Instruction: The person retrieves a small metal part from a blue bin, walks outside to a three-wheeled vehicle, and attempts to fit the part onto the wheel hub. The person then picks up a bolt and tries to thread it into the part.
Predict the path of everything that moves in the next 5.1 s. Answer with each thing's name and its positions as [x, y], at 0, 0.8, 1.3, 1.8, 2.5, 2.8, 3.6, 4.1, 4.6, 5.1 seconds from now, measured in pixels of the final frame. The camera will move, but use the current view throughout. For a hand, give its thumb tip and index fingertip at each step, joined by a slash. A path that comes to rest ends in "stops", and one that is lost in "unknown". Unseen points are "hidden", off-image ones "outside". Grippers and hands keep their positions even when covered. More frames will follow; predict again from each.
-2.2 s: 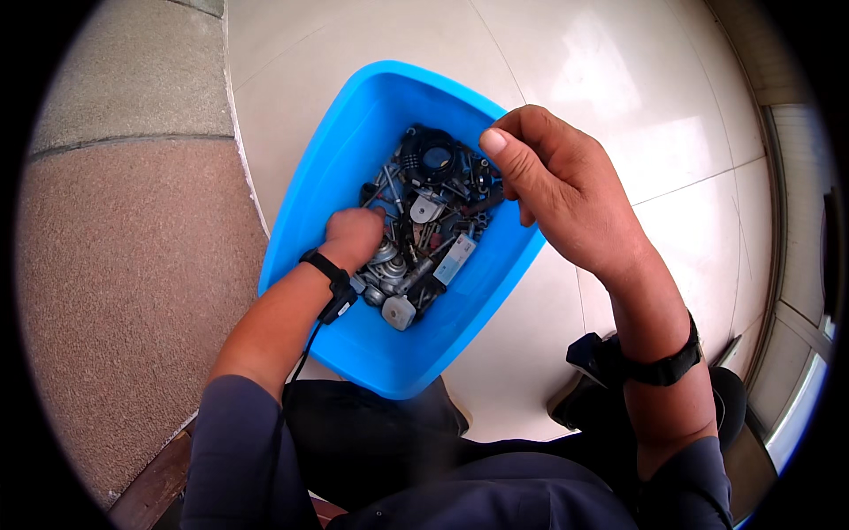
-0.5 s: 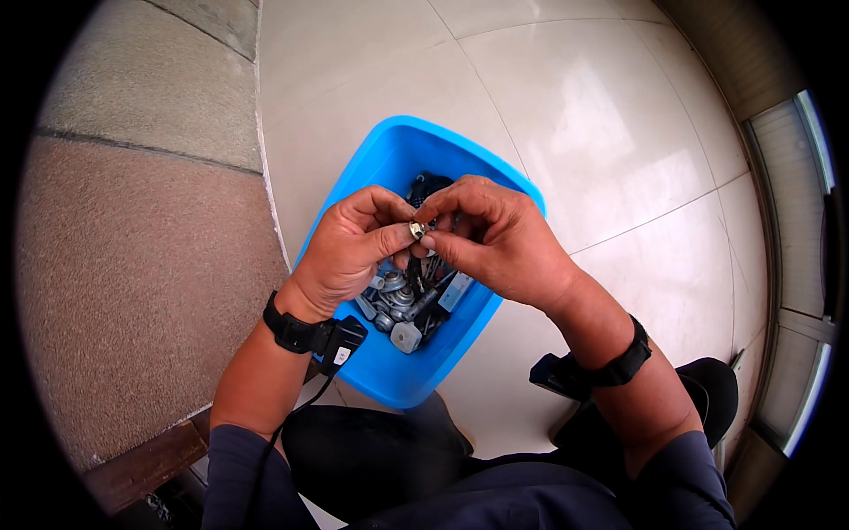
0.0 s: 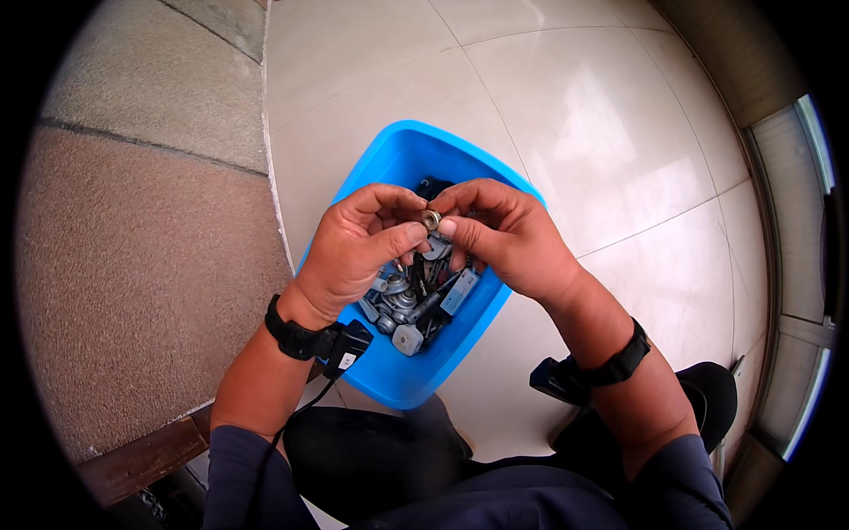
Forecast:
small shiny metal nut: [431, 220] [433, 210] [503, 231] hidden hidden hidden hidden hidden hidden hidden
left hand: [417, 228]/[422, 206] [432, 226]/[436, 198] [507, 242]/[506, 220] unknown
right hand: [443, 223]/[435, 215] [451, 203]/[430, 210] [576, 229]/[542, 223] unknown

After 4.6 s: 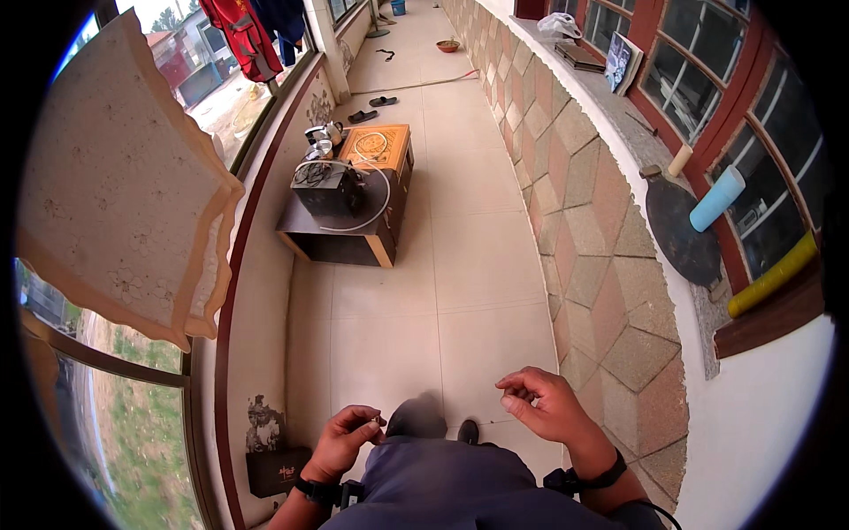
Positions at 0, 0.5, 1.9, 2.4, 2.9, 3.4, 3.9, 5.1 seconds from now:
small shiny metal nut: [378, 420] [404, 149] [414, 21] [409, 5] outside outside outside outside
left hand: [375, 424]/[378, 415] [404, 151]/[405, 148] [413, 21]/[412, 21] [408, 5]/[407, 5] outside outside/[400, 1] outside outside
right hand: [506, 401]/[502, 388] [484, 128]/[482, 128] [436, 7]/[435, 9] outside outside outside outside outside

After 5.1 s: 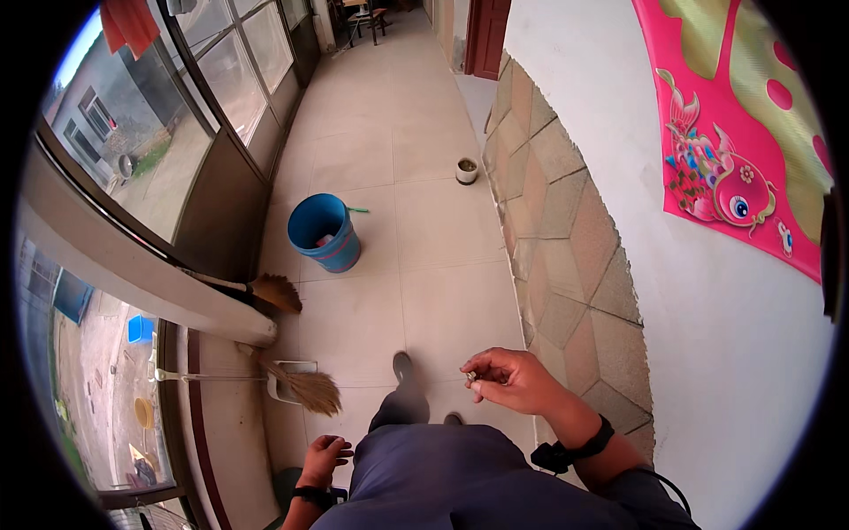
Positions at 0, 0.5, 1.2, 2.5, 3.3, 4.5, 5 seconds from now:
small shiny metal nut: [471, 376] [435, 149] [395, 44] [268, 36] [219, 62] [196, 84] [189, 94]
metal-framed screen door: [236, 73] [236, 73] [236, 73] [201, 78] [151, 126] [165, 165] [199, 165]
left hand: [340, 439]/[344, 441] [338, 196]/[339, 201] [342, 122]/[342, 129] [230, 40]/[225, 32] [173, 83]/[165, 78] [179, 132]/[173, 132] [187, 146]/[183, 149]
right hand: [475, 387]/[465, 372] [439, 154]/[430, 148] [397, 44]/[393, 45] [270, 35]/[267, 37] [221, 62]/[218, 63] [197, 82]/[195, 84] [190, 93]/[188, 94]

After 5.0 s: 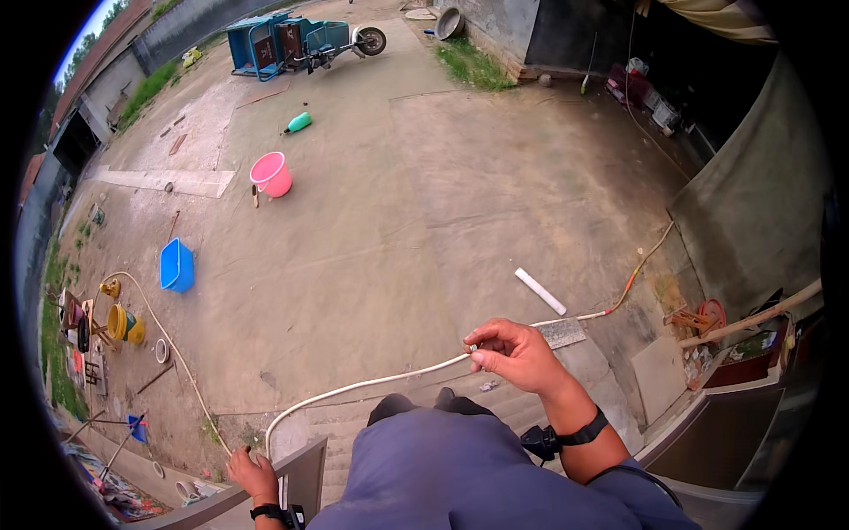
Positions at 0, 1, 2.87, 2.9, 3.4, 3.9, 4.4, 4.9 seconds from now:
small shiny metal nut: [472, 348] [462, 99] outside outside outside outside outside outside
left hand: [258, 460]/[245, 449] [360, 162]/[354, 164] [384, 21]/[381, 25] [384, 19]/[381, 22] [391, 15]/[388, 19] [383, 5]/[380, 8] [374, 3]/[372, 6] [355, 5]/[354, 8]
right hand: [476, 356]/[469, 344] [463, 100]/[461, 99] outside outside outside outside outside outside

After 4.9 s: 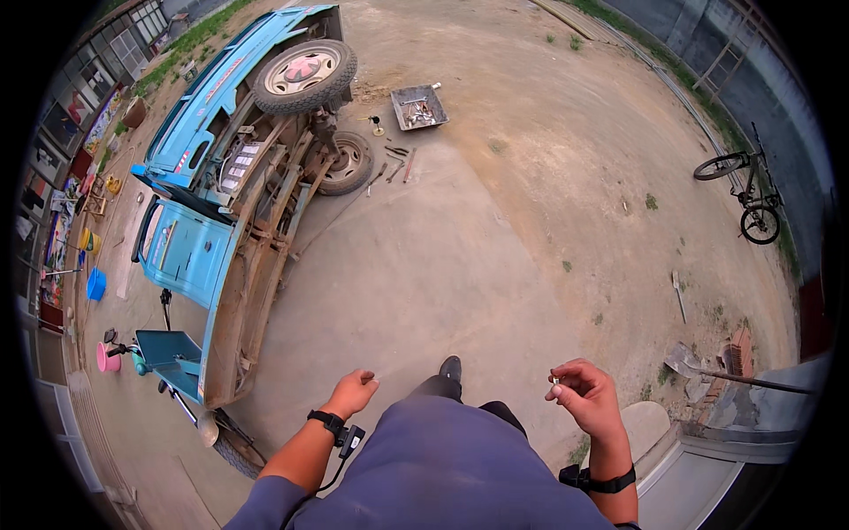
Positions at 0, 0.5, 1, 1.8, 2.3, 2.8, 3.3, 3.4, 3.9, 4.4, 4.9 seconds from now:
small shiny metal nut: [553, 379] [525, 158] [477, 77] [418, 77] hidden hidden hidden hidden [366, 128] [368, 132] [386, 148]
left hand: [376, 382]/[370, 377] [381, 257]/[374, 261] [368, 174]/[362, 182] [412, 79]/[414, 87] [419, 87]/[421, 91] [388, 140]/[386, 145] [362, 148]/[361, 153] [363, 146]/[361, 150] [365, 128]/[366, 131] [366, 133]/[370, 135] [374, 161]/[374, 165]
right hand: [555, 388]/[554, 375] [530, 161]/[524, 157] [481, 78]/[476, 77] [420, 72]/[416, 75] [421, 83]/[418, 85] [411, 111]/[407, 111] [396, 112]/[393, 112] [393, 112]/[390, 113] [371, 125]/[366, 126] [372, 130]/[368, 133] [389, 146]/[386, 149]

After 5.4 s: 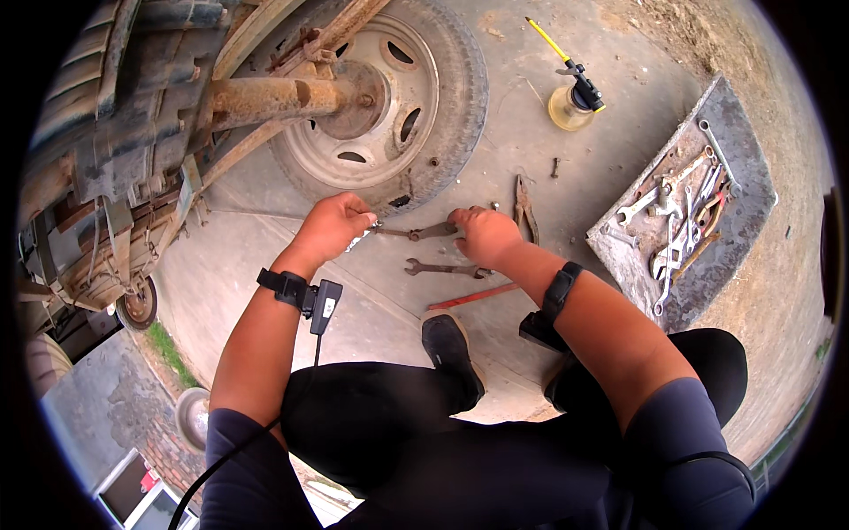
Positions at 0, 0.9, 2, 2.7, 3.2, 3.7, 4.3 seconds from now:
short rusty metal lever: [434, 231] [451, 237] [359, 202] [370, 154] [378, 140] [372, 142] [370, 142]
left hand: [374, 217]/[367, 215] [374, 216]/[368, 213] [369, 210]/[377, 199] [365, 138]/[370, 141] [373, 123]/[379, 129] [367, 123]/[375, 130] [366, 123]/[374, 131]
right hand: [463, 242]/[459, 224] [471, 244]/[474, 233] [465, 183]/[472, 155] unknown

